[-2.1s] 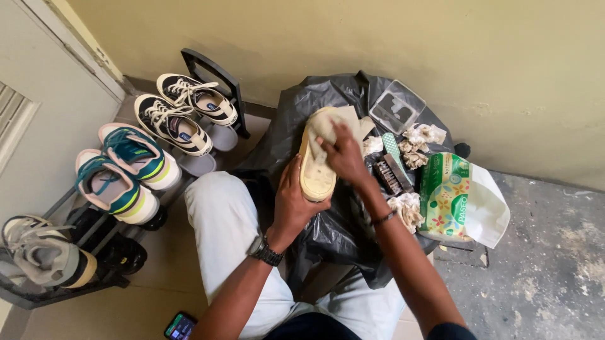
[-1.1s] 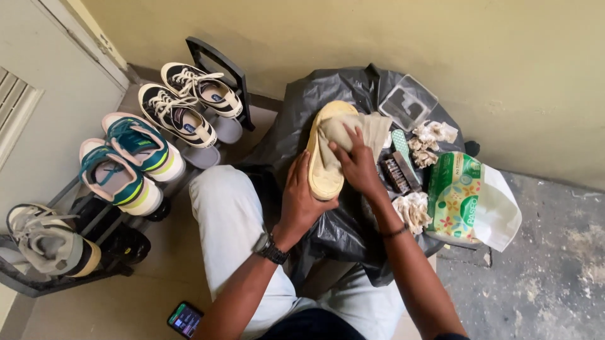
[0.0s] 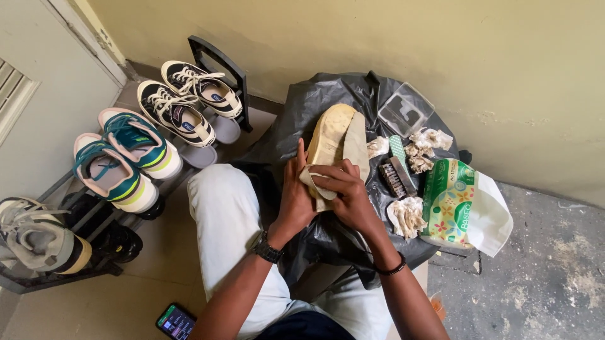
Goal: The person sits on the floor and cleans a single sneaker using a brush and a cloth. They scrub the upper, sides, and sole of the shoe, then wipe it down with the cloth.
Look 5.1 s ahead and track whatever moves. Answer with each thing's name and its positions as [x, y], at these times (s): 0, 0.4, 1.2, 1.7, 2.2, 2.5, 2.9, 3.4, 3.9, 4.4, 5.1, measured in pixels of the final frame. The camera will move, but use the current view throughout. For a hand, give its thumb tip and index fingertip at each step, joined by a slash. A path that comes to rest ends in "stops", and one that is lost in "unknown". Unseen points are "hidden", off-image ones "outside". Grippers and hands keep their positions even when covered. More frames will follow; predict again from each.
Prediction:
black, white and grey sneaker with tan sole: [330, 149] [330, 151] [327, 154] [331, 153] [327, 156] [346, 163] [403, 185] [401, 178] [403, 191] [442, 213] [436, 232]
beige cloth: [344, 161] [353, 153] [348, 118] [359, 149] [357, 165] stops
left hand: [339, 196]/[298, 141] [336, 197]/[296, 138] [332, 199]/[308, 150] [331, 204]/[310, 153] [326, 173]/[302, 156] [301, 188]/[313, 181] [350, 208]/[369, 205] [343, 211]/[364, 201] [347, 227]/[372, 212] [359, 234]/[384, 224] [370, 249]/[397, 242]
right hand: [323, 187]/[308, 180] [344, 169]/[337, 158] [335, 109]/[333, 108] [352, 161]/[339, 153] [402, 221]/[403, 207] [374, 239]/[374, 223] [360, 262]/[388, 244] [398, 228]/[418, 221] [423, 237]/[438, 225] [438, 274]/[492, 276] [449, 269]/[459, 257]

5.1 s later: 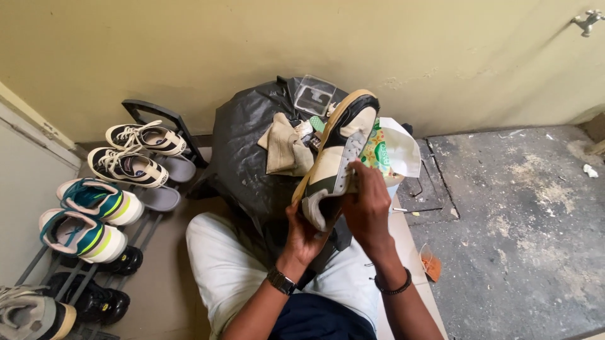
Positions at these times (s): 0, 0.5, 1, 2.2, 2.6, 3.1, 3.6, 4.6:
black, white and grey sneaker with tan sole: [336, 159] [285, 161] [147, 242] [363, 140] [369, 144] [359, 136] [347, 141] [340, 159]
left hand: [295, 193]/[322, 185] [291, 210]/[270, 184] [141, 269]/[138, 265] [353, 156]/[351, 126] [357, 148]/[366, 146] [354, 141]/[363, 130] [348, 142]/[352, 131] [337, 143]/[340, 140]
right hand: [354, 182]/[350, 166] [296, 173]/[284, 162] [155, 247]/[151, 223] [356, 199]/[367, 187] [367, 210]/[372, 189] [357, 204]/[361, 182] [348, 188]/[356, 170] [374, 148]/[375, 142]

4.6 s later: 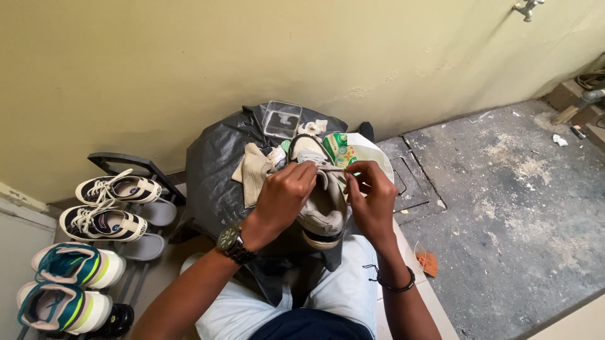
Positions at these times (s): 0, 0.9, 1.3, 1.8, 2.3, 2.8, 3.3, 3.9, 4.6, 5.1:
black, white and grey sneaker with tan sole: [318, 191] [226, 186] [225, 187] [229, 183] [246, 198] [245, 200] [244, 199] [247, 195] stops
beige cloth: [253, 174] [267, 179] [260, 174] [270, 176] [287, 174] [288, 177] [293, 177] stops
left hand: [312, 175]/[315, 172] [216, 175]/[215, 169] [214, 177]/[213, 172] [216, 176]/[216, 171] [237, 188]/[237, 181] [235, 205]/[234, 192] [243, 192]/[239, 190] [239, 168]/[245, 179] [252, 181]/[251, 182] [238, 182]/[244, 181]
right hand: [349, 174]/[349, 170] [288, 209]/[289, 192] [263, 200]/[274, 198] [290, 170]/[281, 159] [301, 163]/[312, 146] [306, 167]/[314, 158] [314, 163]/[316, 160] [313, 164]/[314, 157] stops

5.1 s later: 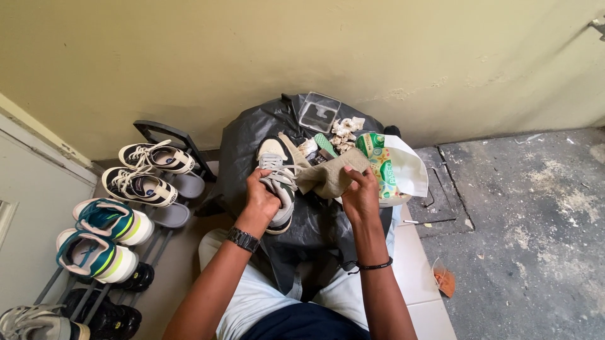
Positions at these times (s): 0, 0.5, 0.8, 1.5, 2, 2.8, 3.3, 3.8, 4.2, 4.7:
beige cloth: [327, 174] [330, 175] [330, 169] [301, 175] [296, 174] [299, 173] [310, 182] [308, 178] [302, 176] [303, 179]
left hand: [269, 170]/[275, 169] [270, 174]/[271, 180] [268, 178]/[272, 181] [262, 177]/[269, 178] [247, 176]/[254, 176] [285, 179]/[284, 181] [267, 166]/[276, 173] [258, 168]/[268, 173] stops
right hand: [348, 165]/[354, 155] [351, 167]/[356, 158] [350, 160]/[357, 151] [306, 213]/[291, 193] [292, 211]/[282, 194] [296, 170]/[288, 157] [319, 163]/[314, 168] [327, 157]/[315, 160] [294, 197]/[296, 194] [298, 184]/[299, 169]

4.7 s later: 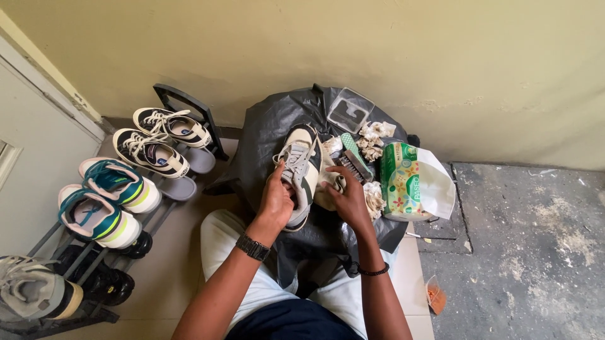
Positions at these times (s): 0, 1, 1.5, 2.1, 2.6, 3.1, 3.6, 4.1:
left hand: [282, 156]/[287, 162] [305, 167]/[302, 171] [305, 167]/[302, 172] [308, 165]/[303, 173] [305, 165]/[303, 175] [306, 166]/[302, 175] [306, 166]/[303, 173] [302, 173]/[302, 174]
right hand: [323, 184]/[326, 168] [318, 177]/[315, 168] [320, 167]/[317, 161] [317, 173]/[314, 169] [315, 182]/[313, 179] [311, 184]/[311, 181] [315, 179]/[314, 177] [317, 192]/[312, 182]

